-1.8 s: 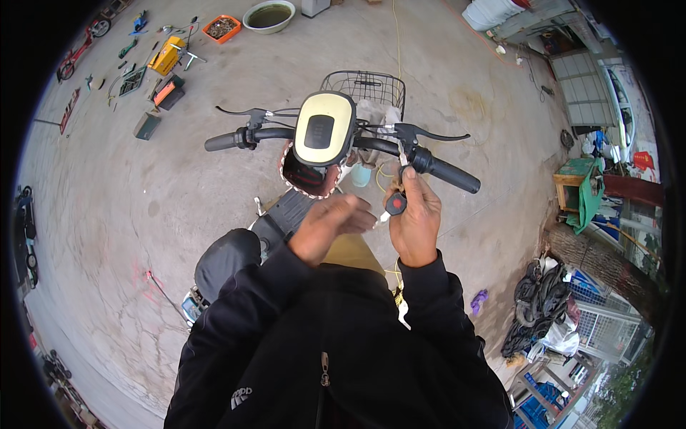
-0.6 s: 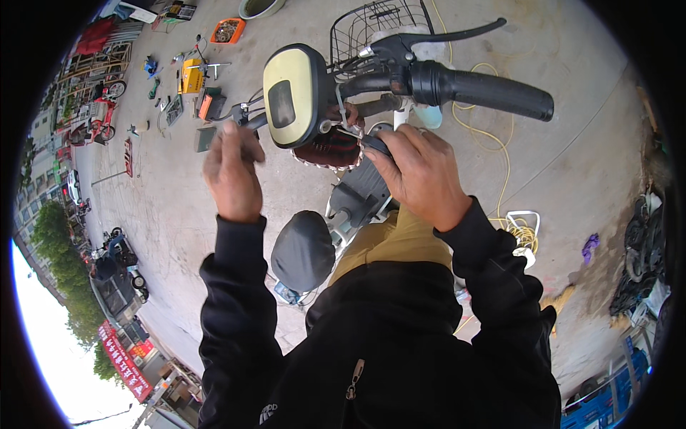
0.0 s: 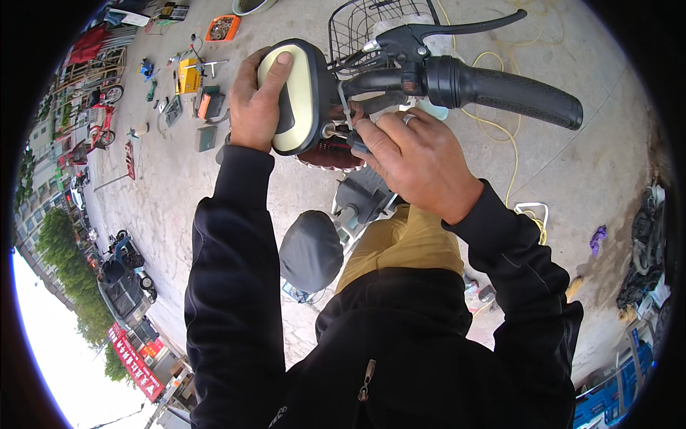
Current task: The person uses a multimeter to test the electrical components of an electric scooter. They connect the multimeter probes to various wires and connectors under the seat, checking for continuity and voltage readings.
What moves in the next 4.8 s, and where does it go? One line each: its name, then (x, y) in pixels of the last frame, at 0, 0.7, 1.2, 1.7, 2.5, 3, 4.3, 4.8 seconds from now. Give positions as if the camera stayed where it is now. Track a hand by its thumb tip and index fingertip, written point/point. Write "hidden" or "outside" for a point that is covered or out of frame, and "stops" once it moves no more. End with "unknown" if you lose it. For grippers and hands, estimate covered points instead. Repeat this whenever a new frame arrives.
keys with black and red fob: (355, 139) (362, 142) (356, 138) (360, 131) (380, 143) (387, 149) hidden hidden
left hand: (287, 57)/(272, 53) (300, 56)/(281, 54) (303, 58)/(283, 55) (341, 161)/(345, 157) (402, 127)/(404, 127) (397, 140)/(387, 124) (403, 353)/(414, 347) (328, 339)/(331, 343)
right hand: (368, 150)/(368, 127) (364, 151)/(361, 127) (342, 150)/(366, 133) (357, 137)/(384, 140) (363, 128)/(379, 142) (384, 124)/(394, 141) (379, 236)/(387, 225) (362, 309)/(370, 307)

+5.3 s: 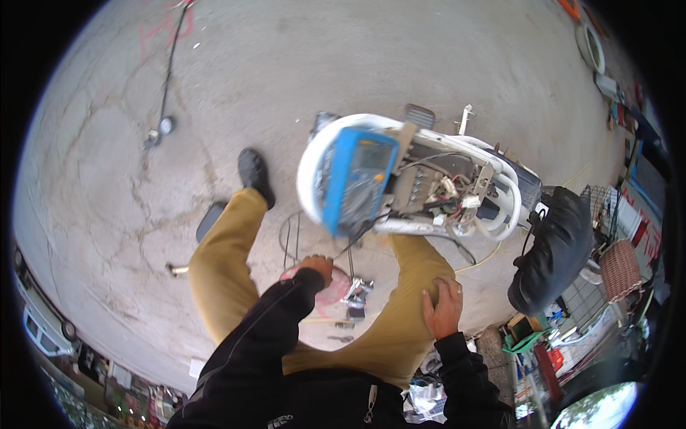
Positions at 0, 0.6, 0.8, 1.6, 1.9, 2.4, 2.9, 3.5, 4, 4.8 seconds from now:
grey multimeter probe: hidden (450, 226) (450, 226) (450, 226) (443, 234) (429, 248) (421, 268) (428, 276) (441, 257) (461, 252)
black multimeter probe with grey end: hidden (419, 202) (419, 202) (419, 202) (412, 193) (435, 213) (454, 231) (451, 240) (457, 250) (476, 249)
wire bundle with white connectors: (450, 193) (450, 193) (450, 193) (450, 193) (450, 197) (450, 204) (450, 205) (458, 205) stops
red round stool with wire legs: (322, 286) (324, 256) (319, 259) (331, 269) stops
left hand: (330, 279)/(325, 267) (319, 255)/(307, 244) (332, 240)/(323, 225) (398, 274)/(397, 272) (411, 294)/(409, 292) (411, 314)/(389, 313) (437, 256)/(447, 234) (443, 222)/(454, 212) (443, 225)/(453, 213) (445, 227)/(454, 213)
right hand: (425, 293)/(435, 283) (428, 263)/(434, 261) (432, 265)/(434, 268) (483, 216)/(493, 185) (425, 200)/(430, 186) (437, 243)/(440, 235) (432, 255)/(437, 247) (424, 260)/(434, 263) (435, 265)/(447, 268) (462, 260)/(482, 261)

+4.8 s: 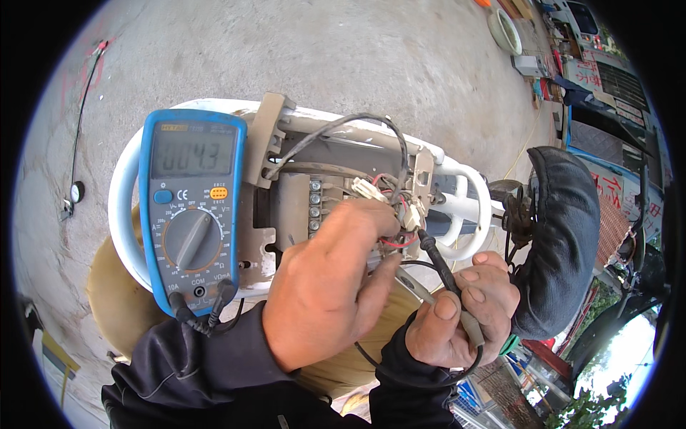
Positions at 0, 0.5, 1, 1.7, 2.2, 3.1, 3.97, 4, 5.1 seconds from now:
grey multimeter probe: (420, 292) (430, 300) (397, 248) (400, 253) (396, 264) (400, 264) (421, 248) (419, 245) (414, 243)
black multimeter probe with grey end: (448, 279) (314, 151) stops
wire bundle with white connectors: (394, 212) (410, 255) (419, 264) (404, 257) (400, 226) (400, 225) (407, 238) (404, 234) (392, 228)
left hand: (381, 259)/(389, 229) (361, 406)/(374, 416) (355, 246)/(369, 228) (333, 225)/(369, 217) (334, 241)/(358, 214) (329, 231)/(358, 208) (308, 236)/(336, 232) (305, 236)/(334, 233) (318, 243)/(342, 217)
right hand: (426, 303)/(462, 294) (484, 282)/(500, 240) (393, 269)/(407, 246) (401, 263)/(408, 246) (383, 271)/(404, 255) (381, 255)/(385, 246) (416, 246)/(407, 234) (413, 245)/(404, 234) (405, 241)/(400, 231)

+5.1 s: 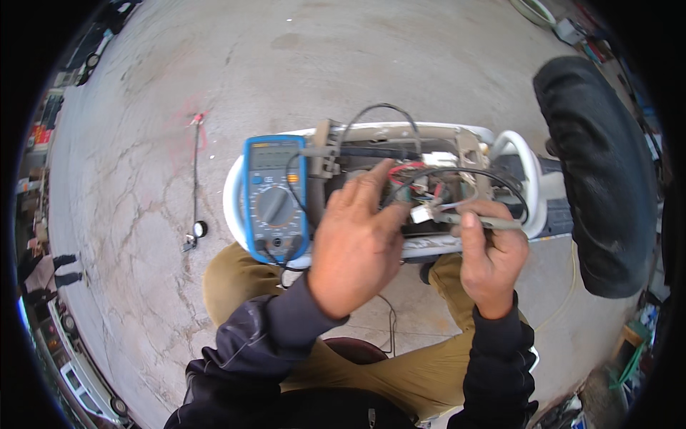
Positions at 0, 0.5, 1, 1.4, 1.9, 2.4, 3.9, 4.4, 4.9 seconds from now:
grey multimeter probe: (479, 221) (474, 217) (481, 199) (485, 194) (493, 193) (496, 192) hidden hidden (477, 182)
wire bundle with white connectors: (418, 186) (412, 184) (408, 170) (410, 170) (433, 174) (435, 177) (428, 148) (436, 136) (400, 153)
left hand: (389, 230)/(404, 204) (384, 220)/(400, 201) (378, 202)/(398, 192) (388, 200)/(403, 192) (393, 216)/(406, 205) (397, 216)/(405, 207) (419, 183)/(410, 176) (426, 174)/(417, 163) (397, 194)/(387, 181)
right hand: (464, 216)/(462, 211) (458, 212)/(460, 212) (464, 195)/(457, 193) (470, 189)/(459, 184) (478, 186)/(468, 183) (484, 183)/(472, 184) (481, 155)/(473, 152) (486, 134)/(482, 135) (475, 178)/(471, 177)

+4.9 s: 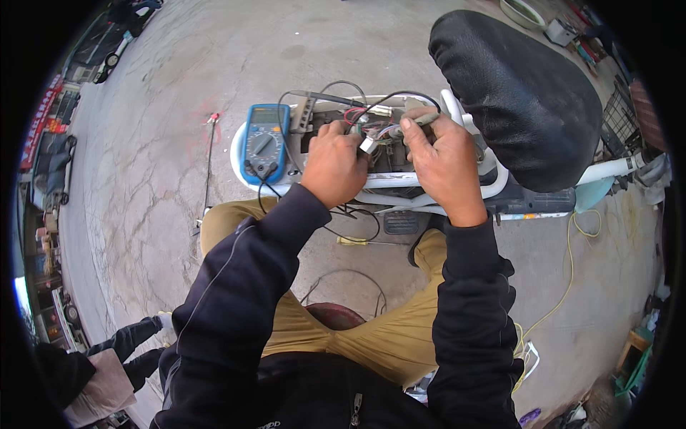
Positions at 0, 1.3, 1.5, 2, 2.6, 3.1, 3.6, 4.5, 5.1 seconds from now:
grey multimeter probe: (411, 124) (401, 102) (400, 103) (399, 109) (421, 121) (424, 125) (420, 122) (427, 140) (434, 151)
left hand: (364, 156)/(357, 146) (356, 156)/(346, 153) (354, 157)/(348, 153) (356, 161)/(349, 156) (373, 195)/(366, 162) (381, 233)/(378, 213) (399, 232)/(383, 183) (383, 217)/(387, 187) (384, 212)/(389, 188)
right hand: (405, 119)/(408, 123) (393, 112)/(404, 120) (385, 107)/(393, 110) (387, 111)/(392, 117) (405, 118)/(409, 126) (411, 119)/(416, 123) (407, 119)/(411, 121) (419, 134)/(424, 137) (421, 151)/(428, 152)

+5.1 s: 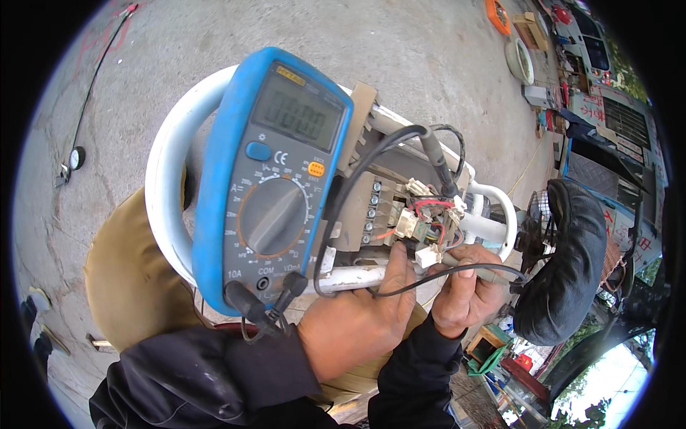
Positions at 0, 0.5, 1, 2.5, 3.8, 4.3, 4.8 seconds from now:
grey multimeter probe: (475, 270) (472, 276) (461, 287) (445, 293) (446, 274) (438, 268) (436, 272)
right hand: (465, 264)/(459, 252) (460, 267)/(465, 254) (432, 270)/(444, 263) (431, 285)/(438, 273) (431, 268)/(436, 255) (428, 272)/(433, 257) (425, 273)/(432, 258)

